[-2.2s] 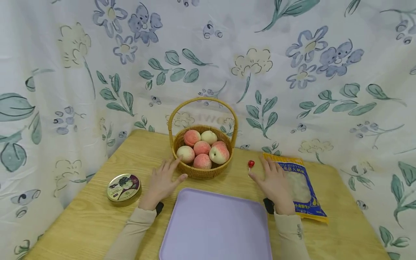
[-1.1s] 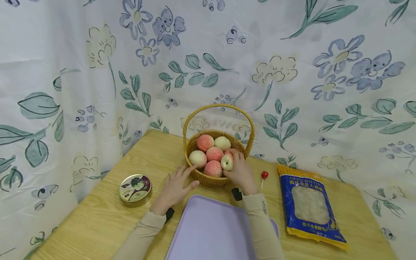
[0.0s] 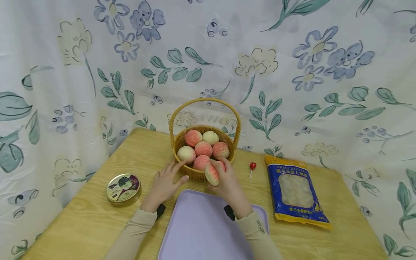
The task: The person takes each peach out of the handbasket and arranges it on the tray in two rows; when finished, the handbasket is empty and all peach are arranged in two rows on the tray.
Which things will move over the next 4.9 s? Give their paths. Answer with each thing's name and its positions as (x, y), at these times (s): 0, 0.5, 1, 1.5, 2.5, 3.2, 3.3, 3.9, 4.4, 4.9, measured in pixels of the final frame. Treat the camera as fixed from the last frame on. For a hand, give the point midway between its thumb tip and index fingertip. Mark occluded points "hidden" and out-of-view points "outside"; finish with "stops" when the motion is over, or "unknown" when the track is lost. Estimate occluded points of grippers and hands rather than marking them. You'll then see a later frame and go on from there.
pink and cream peach: (214, 173) (203, 187) (188, 197) stops
pink peach: (202, 163) (202, 163) (202, 163) (202, 163) (202, 163) (199, 163) (199, 163) (201, 162) (208, 159) (214, 178)
right hand: (204, 174) (191, 186) (177, 199) (188, 186) (195, 155) (191, 164) (191, 164) (194, 160) (200, 156) (206, 176)

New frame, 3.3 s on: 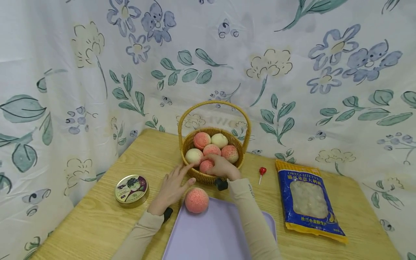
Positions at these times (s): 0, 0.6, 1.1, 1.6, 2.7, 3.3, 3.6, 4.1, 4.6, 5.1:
pink peach: (207, 167) (209, 166) (216, 163) (222, 183) (218, 208) stops
right hand: (199, 167) (202, 163) (208, 159) (214, 181) (208, 208) (216, 182) (214, 167) (209, 153) (202, 147) (201, 152)

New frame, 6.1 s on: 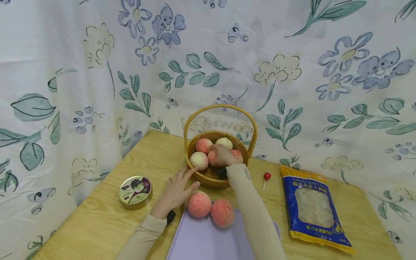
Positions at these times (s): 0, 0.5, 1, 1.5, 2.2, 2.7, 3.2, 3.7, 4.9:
pink peach: (215, 157) (221, 155) (231, 159) (243, 181) (250, 206) (248, 218) stops
right hand: (206, 157) (211, 154) (222, 157) (234, 180) (241, 204) (236, 216) (233, 218) (239, 203) (206, 154)

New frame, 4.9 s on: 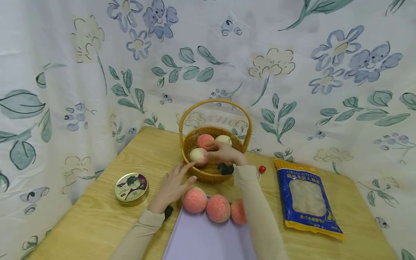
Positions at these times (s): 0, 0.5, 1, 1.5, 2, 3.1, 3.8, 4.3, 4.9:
cream peach with pink blush: (199, 157) (195, 156) (195, 156) (206, 151) (236, 166) (271, 228) (269, 229) (271, 230) (276, 225)
right hand: (201, 149) (189, 152) (188, 153) (199, 146) (229, 160) (258, 218) (258, 216) (258, 216) (256, 194)

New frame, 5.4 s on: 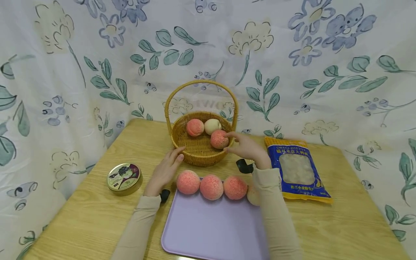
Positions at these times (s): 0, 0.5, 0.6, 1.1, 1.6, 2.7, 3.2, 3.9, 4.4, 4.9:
pink peach: (220, 139) (215, 141) (215, 142) (215, 141) (215, 141) (203, 142) (201, 162) (184, 197) (181, 205) (183, 206)
right hand: (220, 143) (202, 136) (203, 137) (208, 140) (205, 144) (195, 140) (193, 162) (173, 199) (172, 208) (178, 203)

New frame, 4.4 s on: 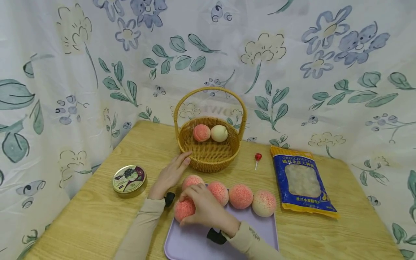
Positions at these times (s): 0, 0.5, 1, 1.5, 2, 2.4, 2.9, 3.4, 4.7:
pink peach: (202, 133) (202, 133) (202, 133) (202, 133) (196, 136) (197, 138) (206, 134) (217, 142) (212, 213)
right hand: (177, 214) (183, 209) (197, 163) (197, 129) (188, 131) (190, 137) (198, 132) (209, 140) (200, 217)

